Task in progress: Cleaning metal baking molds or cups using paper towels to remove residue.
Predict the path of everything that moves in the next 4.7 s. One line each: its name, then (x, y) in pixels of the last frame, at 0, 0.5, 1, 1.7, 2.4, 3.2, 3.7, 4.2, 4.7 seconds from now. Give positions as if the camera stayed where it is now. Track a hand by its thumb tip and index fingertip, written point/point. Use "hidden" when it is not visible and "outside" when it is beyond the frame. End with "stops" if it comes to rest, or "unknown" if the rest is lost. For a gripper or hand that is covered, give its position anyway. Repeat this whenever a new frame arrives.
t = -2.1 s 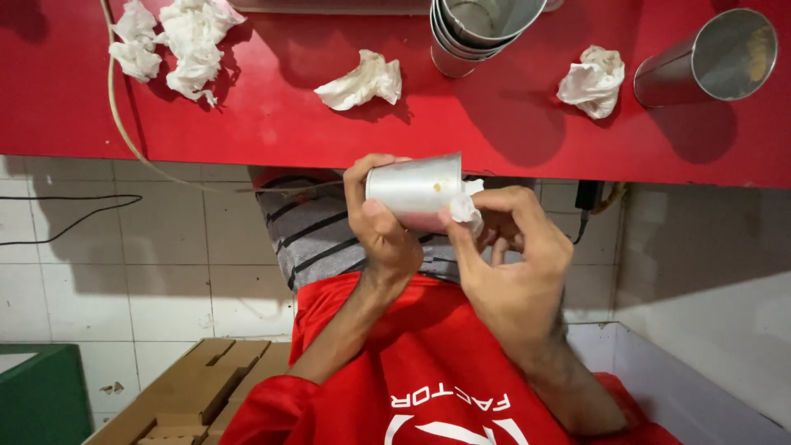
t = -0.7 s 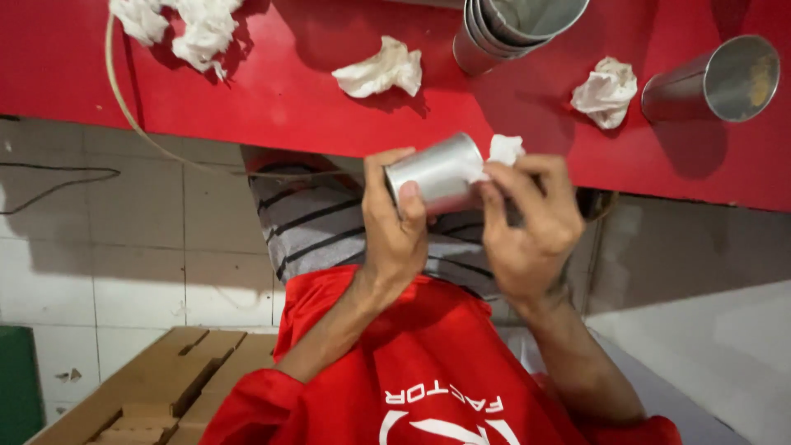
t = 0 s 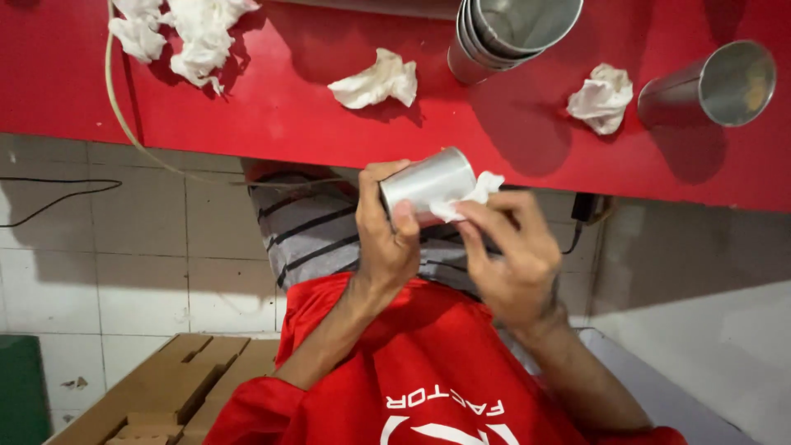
silver metal cup mold: (428, 187) (438, 196) (444, 211) (443, 207) (448, 157) (428, 228) (416, 225) (416, 208) (382, 220)
crumpled white paper towel: (470, 198) (501, 175) (494, 195) (451, 236) (477, 196) (530, 232) (419, 272) (458, 208) (405, 240)
left hand: (409, 204)/(411, 163) (389, 189)/(422, 160) (395, 175)/(451, 178) (385, 171)/(445, 185) (394, 159)/(422, 154) (368, 176)/(438, 185) (357, 188)/(425, 186) (365, 186)/(415, 166) (364, 172)/(404, 174)
right hand: (455, 214)/(456, 208) (491, 187)/(497, 181) (493, 229)/(525, 197) (493, 267)/(463, 244) (489, 214)/(483, 194) (544, 270)/(552, 238) (445, 303)/(423, 281) (468, 236)/(458, 214) (440, 275)/(415, 241)

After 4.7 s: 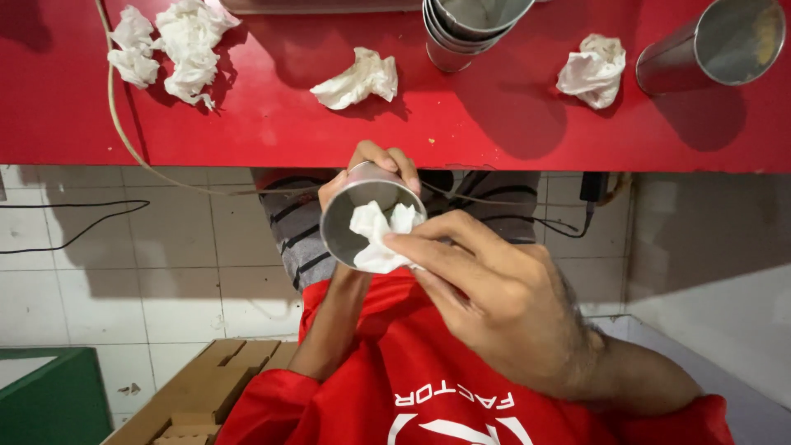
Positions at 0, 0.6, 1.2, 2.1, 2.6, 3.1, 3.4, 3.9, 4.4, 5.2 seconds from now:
silver metal cup mold: (372, 218) (403, 201) (412, 223) (436, 202) (444, 192) (411, 114) (403, 106) (373, 154) (418, 171) (365, 147)
crumpled white paper towel: (383, 236) (370, 231) hidden hidden hidden (483, 127) (498, 112) (514, 137) (486, 158) (448, 185)
left hand: (350, 172)/(389, 171) (401, 214)/(387, 178) (358, 207)/(413, 180) (399, 171)/(432, 163) (398, 165)/(424, 154) (414, 136)/(378, 61) (439, 129)/(394, 41) (305, 118)/(367, 91) (368, 152)/(418, 113) (300, 138)/(352, 92)
right hand: (422, 269)/(391, 236) (388, 263)/(371, 230) (447, 245)/(446, 249) (467, 242)/(475, 234) (457, 228)/(441, 203) (473, 145)/(471, 126) (508, 132)/(507, 114) (518, 167)/(521, 153) (453, 199)/(437, 203) (466, 194)/(442, 192)

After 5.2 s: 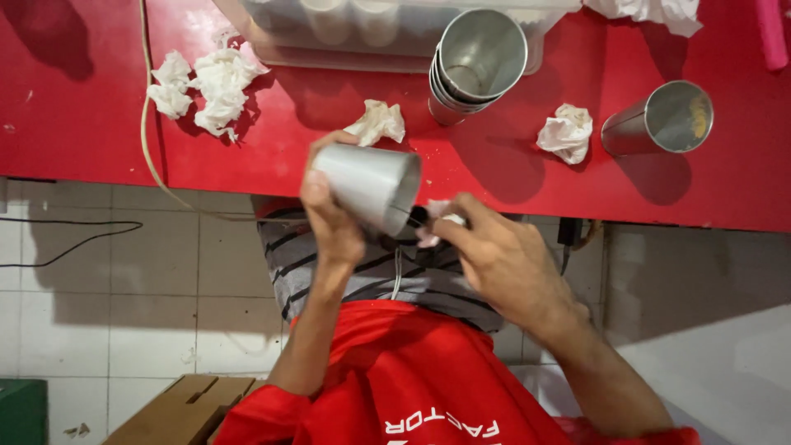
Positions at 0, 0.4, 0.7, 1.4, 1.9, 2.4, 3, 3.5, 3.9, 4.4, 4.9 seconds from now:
silver metal cup mold: (368, 187) (406, 198) (383, 191) (390, 192) (431, 183) (424, 186) (419, 189) (408, 202) (349, 186) (373, 188) (349, 169)
crumpled white paper towel: (439, 224) (434, 218) (431, 213) hidden hidden hidden hidden hidden (455, 201) (429, 204) (458, 193)
left hand: (314, 176)/(360, 139) (361, 187)/(401, 153) (337, 182)/(375, 148) (349, 184)/(385, 148) (206, 257)/(230, 222) (259, 268)/(272, 251) (333, 321)/(312, 341) (401, 261)/(358, 172) (281, 186)/(326, 138) (311, 180)/(353, 128) (283, 159)/(322, 116)
right hand: (454, 232)/(433, 230) (421, 232)/(421, 234) (440, 226)/(423, 224) (443, 263)/(416, 230) (455, 218)/(445, 216) (447, 234)/(446, 214) (438, 234)/(439, 210) (433, 251)/(431, 233) (491, 242)/(455, 214) (426, 232)/(416, 227) (473, 215)/(448, 209)

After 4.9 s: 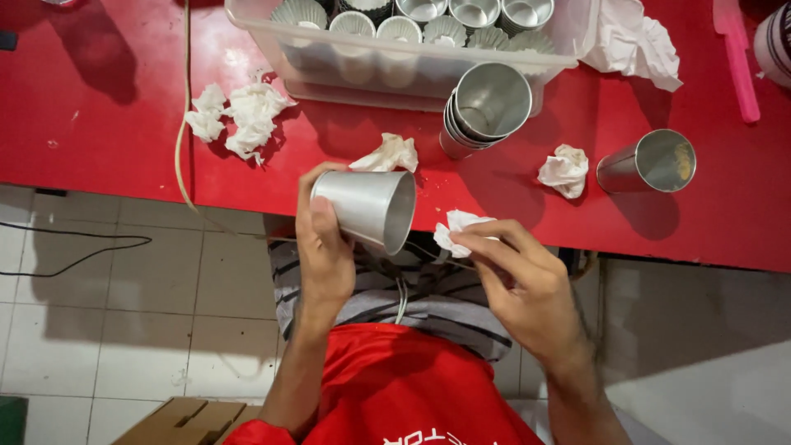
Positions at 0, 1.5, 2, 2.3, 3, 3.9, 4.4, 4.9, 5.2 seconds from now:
silver metal cup mold: (365, 209) (406, 259) (411, 264) (390, 274) (415, 253) (398, 268) (392, 270) (410, 282) (428, 291)
crumpled white paper towel: (460, 232) hidden (465, 263) (444, 300) hidden hidden hidden hidden hidden
left hand: (311, 200)/(341, 163) (375, 266)/(375, 216) (389, 299)/(383, 239) (355, 300)/(356, 242) (371, 254)/(399, 236) (371, 287)/(384, 235) (366, 282)/(375, 236) (386, 295)/(399, 247) (411, 307)/(412, 255)
right hand: (473, 252)/(452, 247) (425, 263)/(423, 264) (461, 248)/(466, 263) (437, 322)/(438, 326) (434, 297)/(413, 279) (432, 290)/(417, 257) (434, 312)/(418, 304) (476, 275)/(429, 260) (461, 312)/(425, 280)

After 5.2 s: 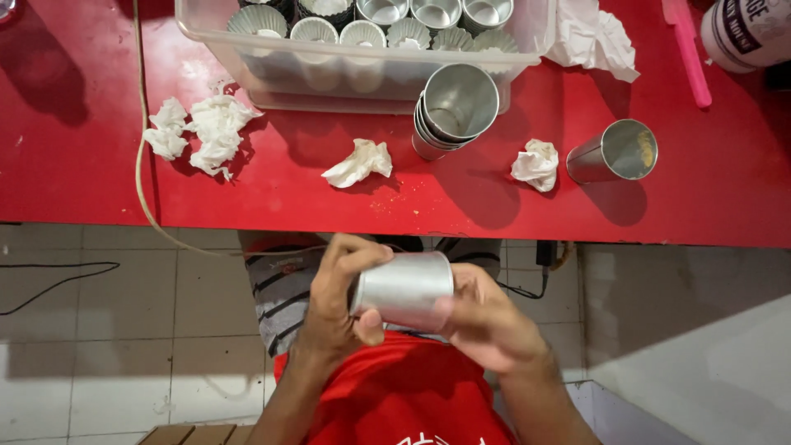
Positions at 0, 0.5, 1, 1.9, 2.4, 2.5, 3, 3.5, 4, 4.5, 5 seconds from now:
silver metal cup mold: (405, 290) (382, 268) (280, 248) (304, 293) (335, 276) (346, 287) (349, 278) (319, 269) (339, 279) (349, 261) (323, 264)
crumpled white paper towel: hidden hidden (432, 261) (485, 258) (348, 310) (353, 313) (379, 327) (360, 300) (370, 294) (380, 288) (389, 282)
left hand: (388, 309)/(386, 255) (365, 266)/(361, 227) (247, 264)/(251, 220) (247, 258)/(308, 239) (282, 269)/(329, 227) (298, 280)/(341, 235) (297, 278)/(335, 231) (255, 259)/(300, 220) (299, 285)/(319, 229) (314, 266)/(333, 224) (267, 255)/(314, 218)
right hand: (440, 309)/(402, 279) (395, 308)/(377, 261) (461, 289)/(456, 255) (499, 285)/(518, 260) (374, 324)/(358, 308) (380, 344)/(357, 325) (414, 336)/(384, 324) (384, 325)/(363, 297) (351, 297)/(352, 296) (386, 299)/(398, 294) (404, 312)/(355, 281)

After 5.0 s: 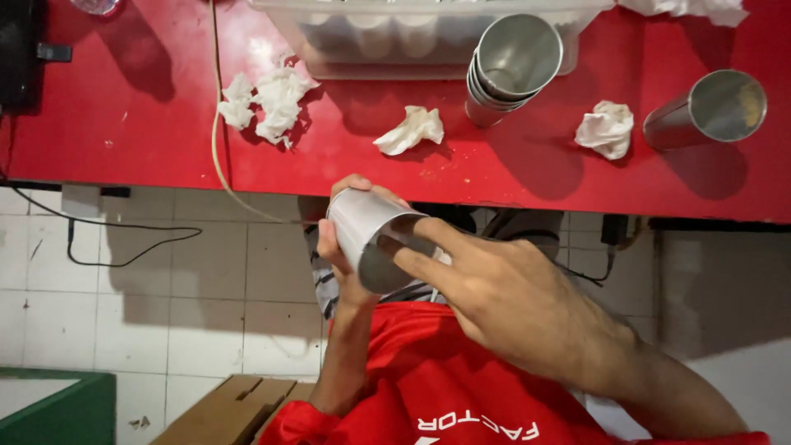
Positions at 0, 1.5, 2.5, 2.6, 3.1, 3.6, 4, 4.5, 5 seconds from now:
silver metal cup mold: (377, 237) (376, 232) (431, 204) (430, 207) (446, 213) (465, 207) (434, 198) (483, 202) (574, 148)
crumpled white paper towel: (441, 257) (460, 258) (447, 224) (432, 240) (484, 199) (503, 220) (486, 253) (487, 264) (609, 188)
left hand: (325, 225)/(370, 192) (340, 218)/(350, 197) (399, 221)/(408, 223) (402, 222)/(404, 221) (425, 227)/(421, 220) (444, 227)/(454, 210) (465, 242)/(416, 184) (500, 239)/(468, 176) (573, 192)/(545, 125)
right hand: (456, 289)/(406, 253) (502, 279)/(483, 266) (453, 238)/(450, 247) (443, 243)/(439, 242) (492, 209)/(485, 193) (503, 234)/(507, 215) (481, 254)/(485, 246) (491, 258)/(494, 251) (604, 182)/(619, 135)

